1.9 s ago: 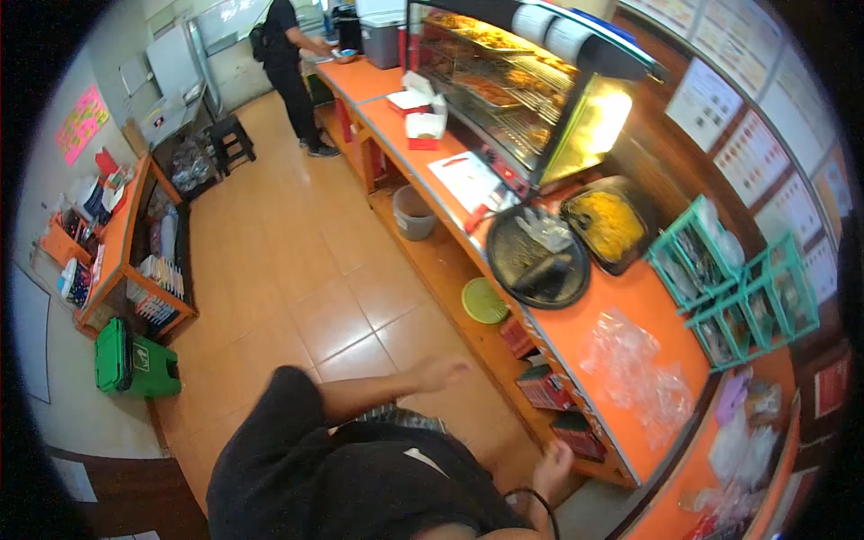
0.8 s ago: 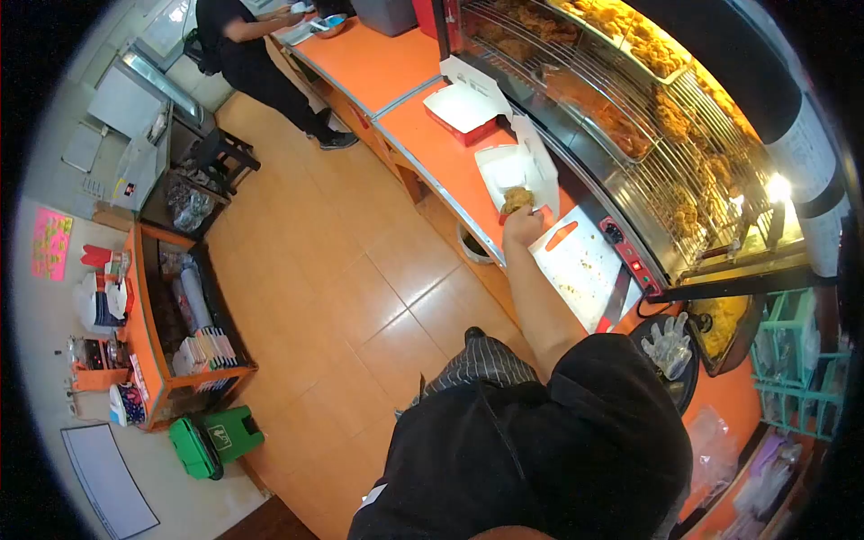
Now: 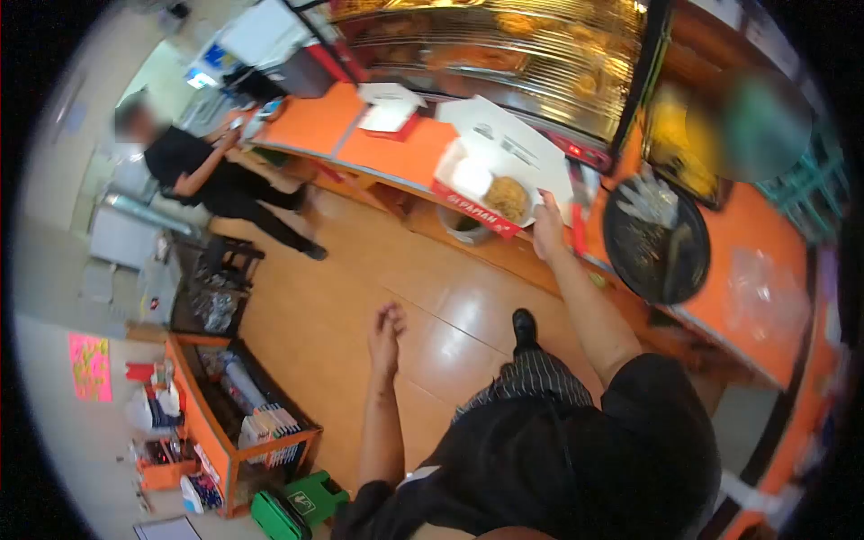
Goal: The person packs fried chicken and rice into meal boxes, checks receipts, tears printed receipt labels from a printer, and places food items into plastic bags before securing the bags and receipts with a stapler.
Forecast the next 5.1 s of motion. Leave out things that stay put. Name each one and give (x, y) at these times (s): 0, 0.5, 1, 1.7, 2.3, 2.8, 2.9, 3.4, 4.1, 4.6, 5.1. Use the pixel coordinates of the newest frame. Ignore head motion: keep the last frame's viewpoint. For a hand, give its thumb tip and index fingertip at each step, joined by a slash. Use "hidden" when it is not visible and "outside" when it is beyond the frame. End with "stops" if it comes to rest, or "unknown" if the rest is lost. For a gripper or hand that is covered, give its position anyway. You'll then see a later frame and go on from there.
red and white meal box with chicken and rice: (489, 186) (688, 365) (776, 396) (777, 229) (767, 236) stops
printed paper receipt: hidden hidden hidden hidden hidden hidden hidden hidden (828, 315) (810, 274) (828, 270)
left hand: (391, 313)/(393, 305) (642, 341)/(637, 320) (761, 362)/(757, 356) (769, 228)/(760, 213) (760, 249)/(763, 228) (769, 289)/(765, 281) (758, 312)/(754, 305) (770, 343)/(766, 339) (806, 302)/(803, 284) (792, 272)/(790, 264) (803, 292)/(801, 276)
right hand: (532, 207)/(532, 184) (690, 358)/(695, 332) (770, 404)/(772, 391) (781, 242)/(779, 236) (773, 244)/(772, 237) unknown

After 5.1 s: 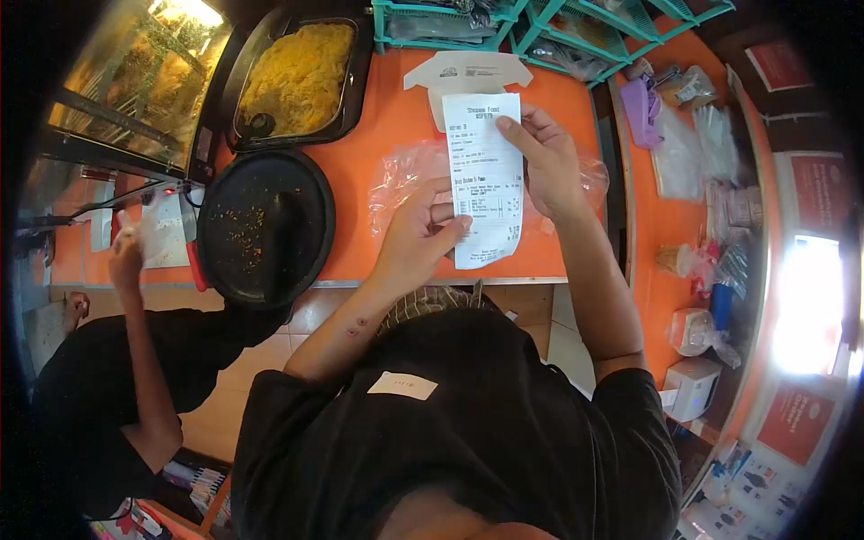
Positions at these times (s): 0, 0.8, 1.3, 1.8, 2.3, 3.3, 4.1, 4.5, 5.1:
red and white meal box with chicken and rice: (466, 84) (466, 84) (470, 106) (463, 110) stops
clear plastic bag: (589, 182) (589, 182) (589, 182) (589, 182) (579, 176) (568, 192) stops
left hand: (468, 220)/(466, 185) (453, 165)/(453, 155) (457, 133)/(457, 129) (474, 200)/(480, 183) (479, 200)/(484, 180) stops
right hand: (499, 123)/(491, 115) (487, 166)/(484, 167) (482, 154)/(487, 156) (503, 186)/(509, 175) (593, 99)/(589, 95) (504, 193)/(496, 178) outside outside outside

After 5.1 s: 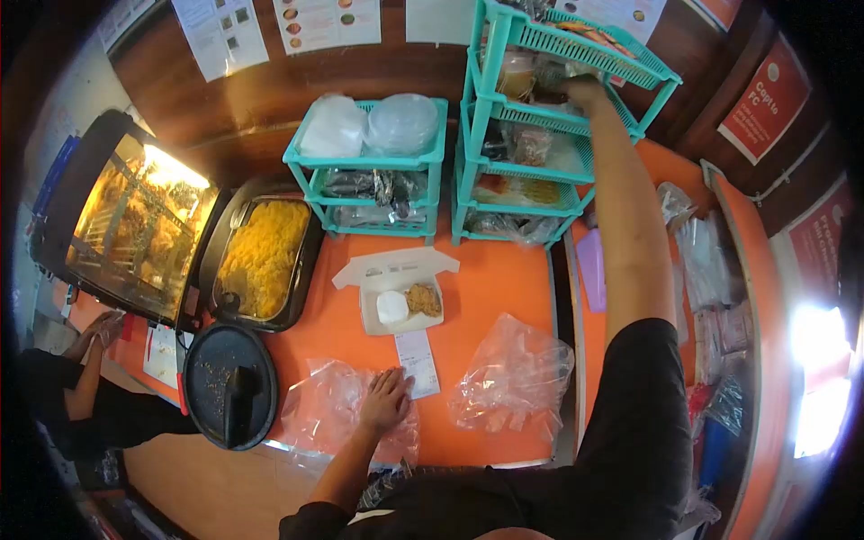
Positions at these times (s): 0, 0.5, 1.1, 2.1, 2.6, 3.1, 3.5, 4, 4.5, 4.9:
small clear sauce packet: (567, 78) (501, 371) (381, 283) (390, 291) (395, 286) (395, 286) (395, 286) (395, 286) (395, 286) hidden
left hand: (406, 397)/(409, 379) (404, 396)/(407, 378) (403, 395)/(405, 378) (390, 311)/(383, 300) (366, 272)/(348, 243) (367, 275)/(367, 267) (366, 251)/(363, 244) (366, 257)/(363, 256) (351, 289)/(352, 281) (370, 317)/(366, 294)
right hand: (549, 85)/(562, 83) (479, 352)/(472, 338) (383, 280)/(382, 276) (437, 304)/(438, 290) (438, 261)/(447, 242) (422, 266)/(422, 264) (424, 243)/(427, 237) (421, 252)/(425, 244) (442, 276)/(437, 265) (435, 302)/(432, 284)

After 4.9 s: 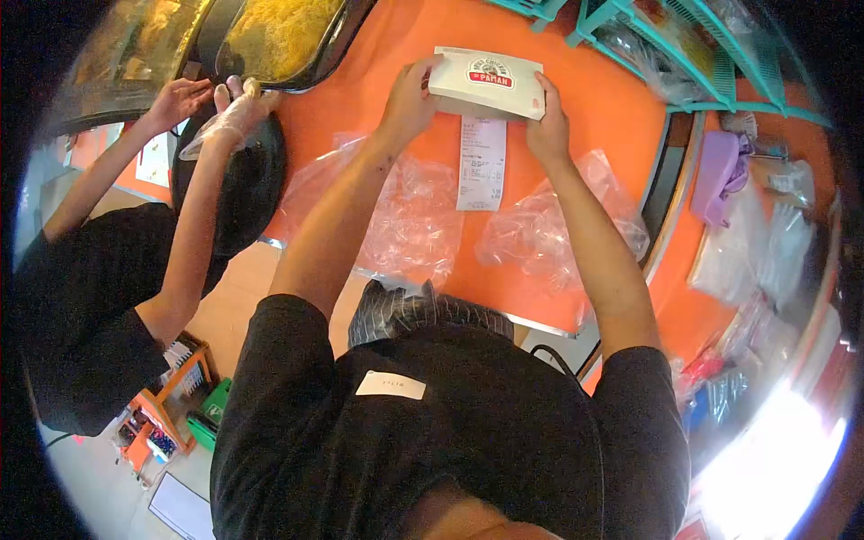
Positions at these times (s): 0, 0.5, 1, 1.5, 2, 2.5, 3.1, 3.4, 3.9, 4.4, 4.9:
left hand: (435, 90)/(438, 60) (441, 78)/(444, 53) (437, 82)/(444, 54) (442, 97)/(441, 57) (428, 70)/(439, 50) (437, 75)/(438, 53) (437, 86)/(438, 57) (449, 75)/(453, 54) (441, 72)/(446, 55) (446, 65)/(451, 53) (447, 78)/(449, 52)

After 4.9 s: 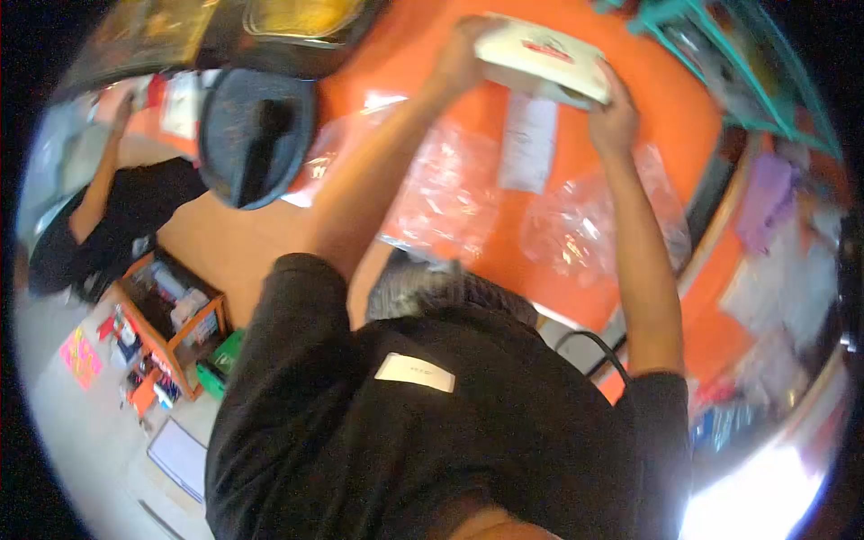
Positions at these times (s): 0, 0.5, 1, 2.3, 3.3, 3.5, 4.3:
left hand: (499, 46)/(502, 19) (503, 100)/(513, 34) (505, 79)/(528, 38) (495, 173)/(507, 157) unknown
right hand: (597, 92)/(598, 59) (578, 104)/(584, 70) (577, 99)/(577, 70) (564, 189)/(574, 166) (557, 195)/(544, 178) stops

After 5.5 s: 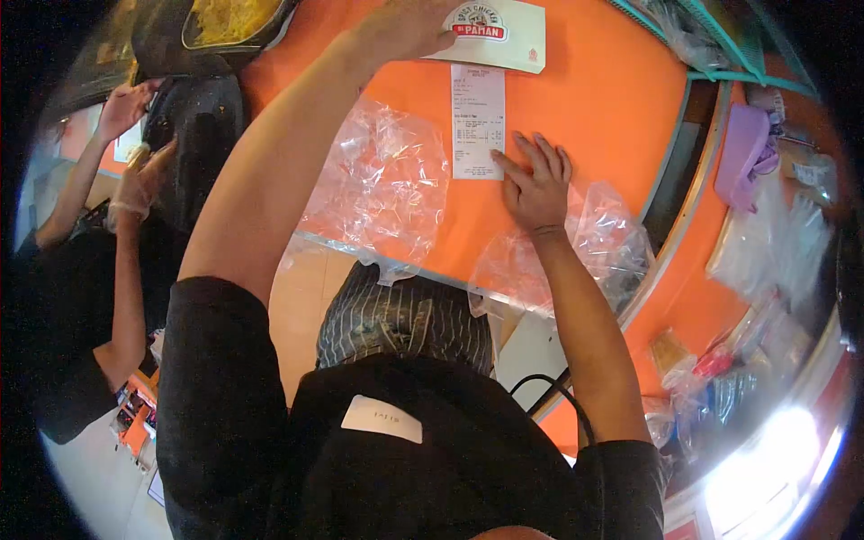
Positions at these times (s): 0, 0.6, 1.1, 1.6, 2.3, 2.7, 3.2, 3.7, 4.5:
red and white meal box with chicken and rice: (483, 35) (477, 31) (478, 31) (479, 30) (480, 30) (478, 29) (479, 19) (488, 17) (484, 32)
left hand: (448, 35)/outside (452, 51)/(469, 10) (446, 53)/(464, 14) (434, 49)/(462, 16) (442, 54)/(467, 19) (449, 30)/(465, 13) outside outside (460, 59)/(473, 11)
right hand: (512, 173)/(498, 155) (514, 171)/(507, 152) (512, 170)/(514, 145) (511, 175)/(503, 150) (510, 175)/(503, 151) (511, 174)/(505, 149) (495, 88)/(501, 39) (492, 77)/(492, 39) (521, 65)/(528, 42)

